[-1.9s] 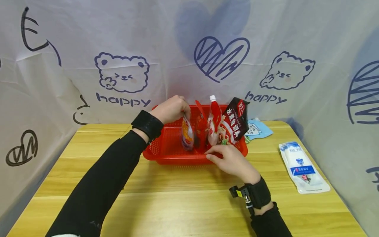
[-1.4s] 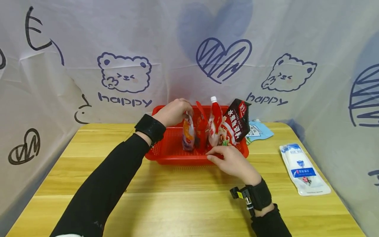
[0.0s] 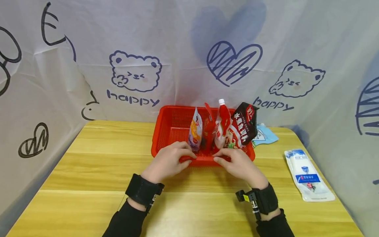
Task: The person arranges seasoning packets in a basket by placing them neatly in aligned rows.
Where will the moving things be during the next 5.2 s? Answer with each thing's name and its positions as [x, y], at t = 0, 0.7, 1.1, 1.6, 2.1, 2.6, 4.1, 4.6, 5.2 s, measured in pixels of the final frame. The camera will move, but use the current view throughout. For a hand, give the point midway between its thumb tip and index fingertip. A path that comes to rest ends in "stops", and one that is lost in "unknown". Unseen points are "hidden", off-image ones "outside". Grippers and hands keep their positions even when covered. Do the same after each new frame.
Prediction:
white salt pouch with blue label: [307, 175] [307, 175] [307, 175] [299, 175] [298, 176] [293, 174] [219, 160] [201, 162] [202, 161]
left hand: [192, 158] [193, 159] [193, 158] [192, 158] [192, 159] [192, 159] [188, 143] stops
right hand: [211, 157] [247, 141] [282, 141] [291, 156] [291, 156] [285, 153] [213, 145] [191, 152] [191, 153]

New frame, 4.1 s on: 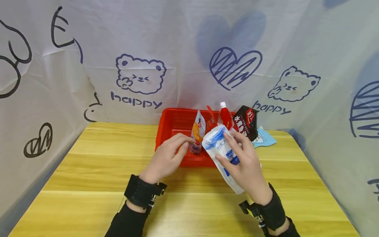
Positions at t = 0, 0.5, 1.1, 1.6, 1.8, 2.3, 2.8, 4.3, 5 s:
white salt pouch with blue label: [224, 158] [207, 160] [209, 158] [203, 149] [203, 149] [207, 151] [207, 153] [203, 139] [206, 142]
left hand: [192, 143] [192, 142] [191, 141] [176, 133] [175, 133] [181, 137] [185, 144] [182, 141] [187, 147]
right hand: [217, 145] [195, 152] [195, 152] [213, 143] [211, 145] [212, 148] [211, 151] [214, 142] [216, 147]

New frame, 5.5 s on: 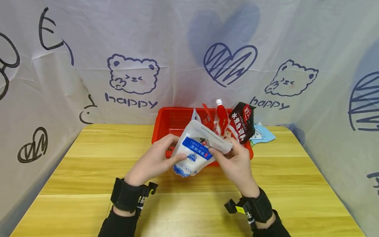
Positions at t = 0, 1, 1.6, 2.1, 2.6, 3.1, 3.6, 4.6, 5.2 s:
white salt pouch with blue label: [196, 149] [189, 153] [190, 152] [184, 162] [186, 165] [188, 155] [183, 134] stops
left hand: [185, 149] [178, 140] [177, 136] [175, 145] [177, 150] [181, 139] [180, 116] [182, 122] [185, 121]
right hand: [210, 146] [200, 149] [192, 155] [189, 163] [188, 165] [194, 157] [204, 149] [203, 155] [202, 155]

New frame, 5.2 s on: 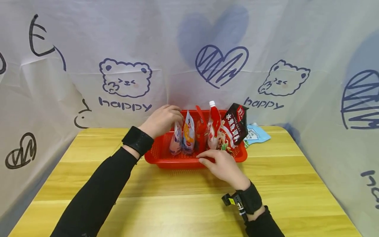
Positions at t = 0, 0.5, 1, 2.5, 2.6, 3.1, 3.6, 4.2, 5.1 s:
light blue Heinz salad dressing pouch: [254, 134] [254, 134] [254, 134] [254, 134] [254, 134] [258, 132] [258, 133] [257, 134] [264, 126]
left hand: [178, 123] [170, 123] [175, 153] [176, 160] stops
right hand: [196, 157] [196, 157] [196, 157] [254, 128] [251, 129] [238, 137] unknown

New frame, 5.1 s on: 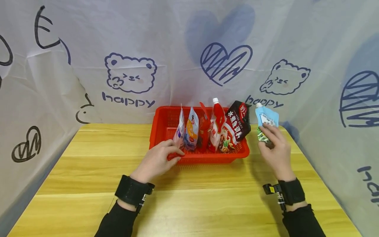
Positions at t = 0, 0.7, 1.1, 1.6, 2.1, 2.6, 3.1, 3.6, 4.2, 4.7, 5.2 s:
light blue Heinz salad dressing pouch: [267, 123] [240, 121] [214, 128] [189, 143] [183, 141] [181, 144] [187, 153] [189, 159] [190, 161] [189, 170] [188, 178]
left hand: [181, 155] [181, 154] [185, 143] [184, 137] [180, 135] [175, 135] [180, 142] [184, 149] [182, 144] [183, 145] [182, 156]
right hand: [257, 133] [234, 136] [210, 145] [187, 161] [180, 167] [196, 149] [202, 142] [200, 148] [199, 154] [194, 160] [188, 165]

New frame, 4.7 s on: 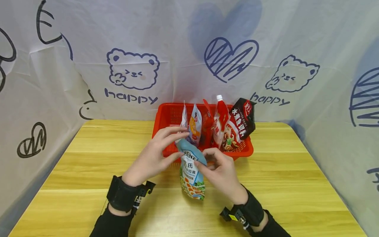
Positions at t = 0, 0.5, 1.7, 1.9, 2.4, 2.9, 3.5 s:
light blue Heinz salad dressing pouch: [191, 169] [190, 177] [178, 153] [173, 147] [168, 130] [170, 123] [170, 126]
left hand: [185, 143] [184, 155] [172, 132] [167, 122] [162, 106] [165, 104] [169, 113]
right hand: [197, 159] [190, 164] [207, 146] [208, 147] [205, 152] [205, 152] unknown

